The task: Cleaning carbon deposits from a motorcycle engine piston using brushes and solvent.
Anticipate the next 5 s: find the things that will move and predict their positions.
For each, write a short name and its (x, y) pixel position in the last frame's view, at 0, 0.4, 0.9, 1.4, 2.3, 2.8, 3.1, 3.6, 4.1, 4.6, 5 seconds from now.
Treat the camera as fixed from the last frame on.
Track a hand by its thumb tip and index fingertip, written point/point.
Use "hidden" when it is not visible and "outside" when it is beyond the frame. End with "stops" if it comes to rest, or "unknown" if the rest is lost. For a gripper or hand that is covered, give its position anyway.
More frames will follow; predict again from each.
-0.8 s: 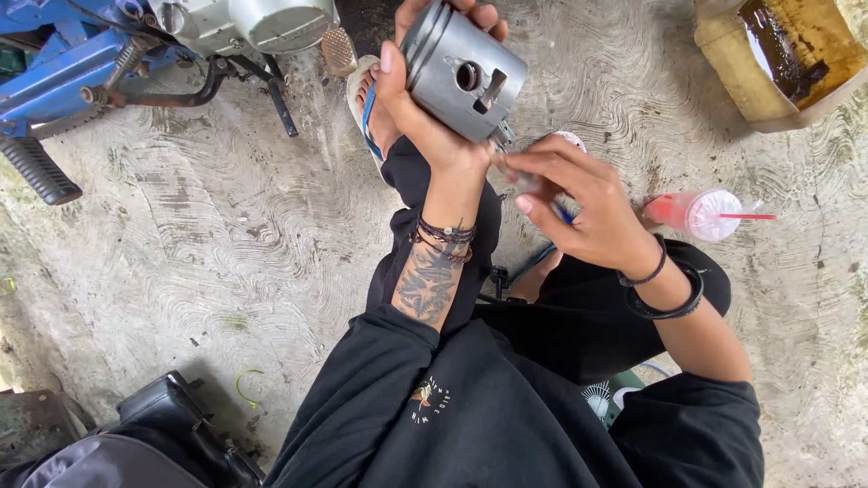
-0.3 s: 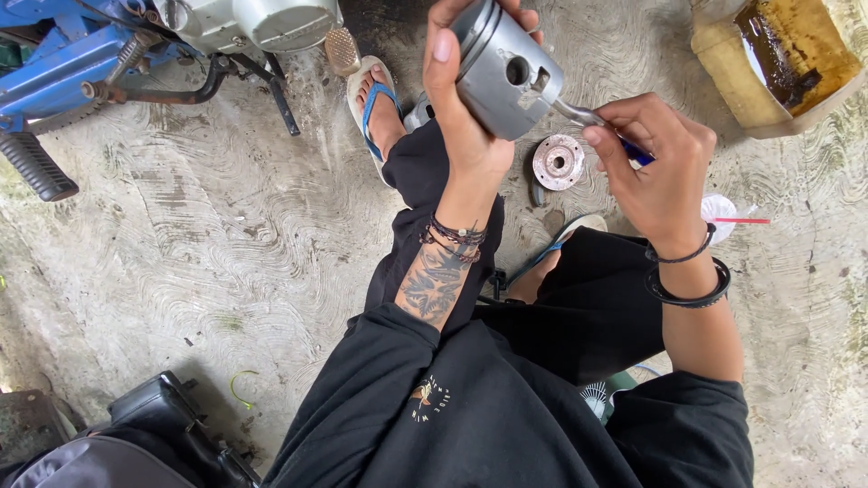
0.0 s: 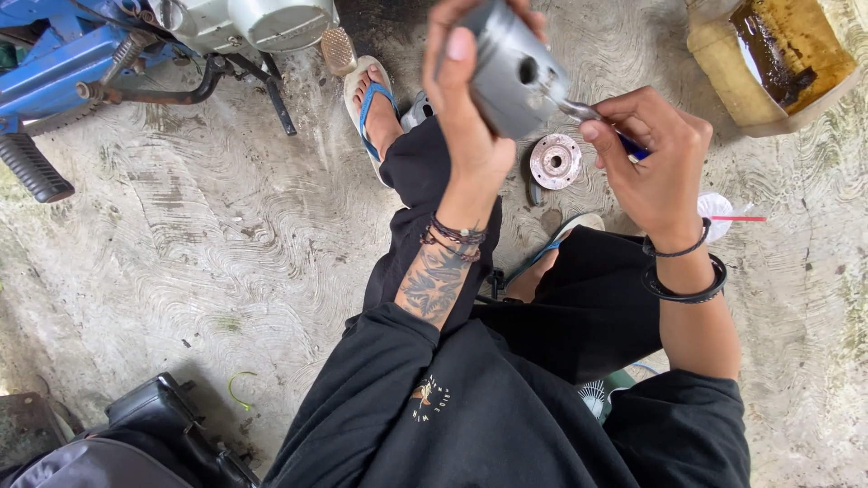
silver engine piston: (510, 70) (544, 60) (524, 65) (506, 61) (481, 54) (506, 55) (504, 52) (505, 50) (512, 32) (518, 52) (497, 45)
blue-handled toothbrush: (589, 117) (626, 107) (615, 116) (576, 130) (550, 142) (581, 133) (590, 130) (595, 128) (613, 113) (587, 115) (617, 101)
left hand: (470, 48)/(490, 1) (533, 65)/outside (527, 67)/outside (487, 50)/outside (434, 31)/outside (487, 35)/outside (487, 31)/outside (493, 28)/outside (494, 35)/outside (498, 50)/(488, 28) (466, 33)/(489, 6)
right hand: (576, 126)/(596, 121) (605, 104)/(621, 102) (594, 112)/(614, 106) (570, 134)/(580, 133) (557, 167)/(571, 171) (573, 147)/(601, 148) (577, 143)/(614, 139) (583, 141)/(615, 137) (606, 115)/(630, 114) (586, 124)/(599, 115) (617, 105)/(637, 104)

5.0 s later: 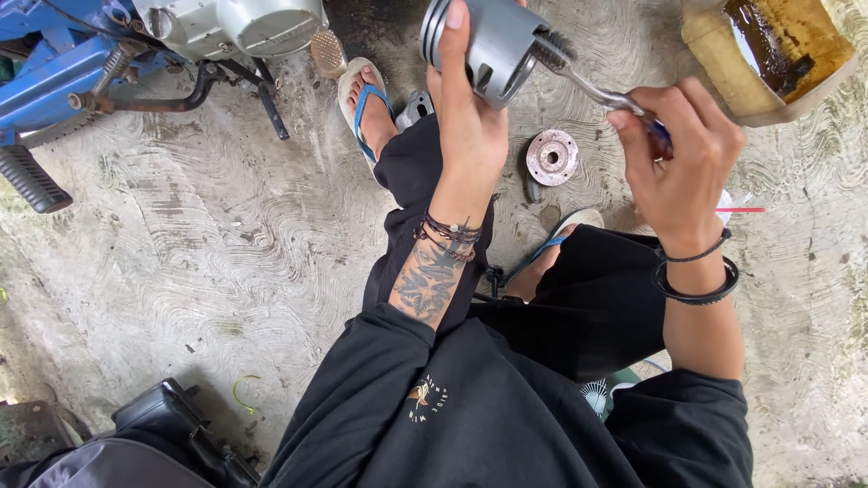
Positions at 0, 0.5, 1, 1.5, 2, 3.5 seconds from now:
silver engine piston: (486, 45) (488, 45) (510, 59) (516, 83) (534, 86) (536, 87)
blue-handled toothbrush: (608, 98) (580, 112) (575, 124) (561, 166) (571, 167) (721, 149)
left hand: (454, 34)/(476, 6) (463, 38)/(479, 4) (491, 48)/(516, 7) (516, 80)/outside (541, 85)/(524, 8) (501, 52)/(547, 40)
right hand: (608, 101)/(628, 99) (580, 119)/(591, 123) (579, 133)/(585, 143) (571, 162)/(569, 212) (577, 162)/(559, 195) (694, 170)/(709, 153)

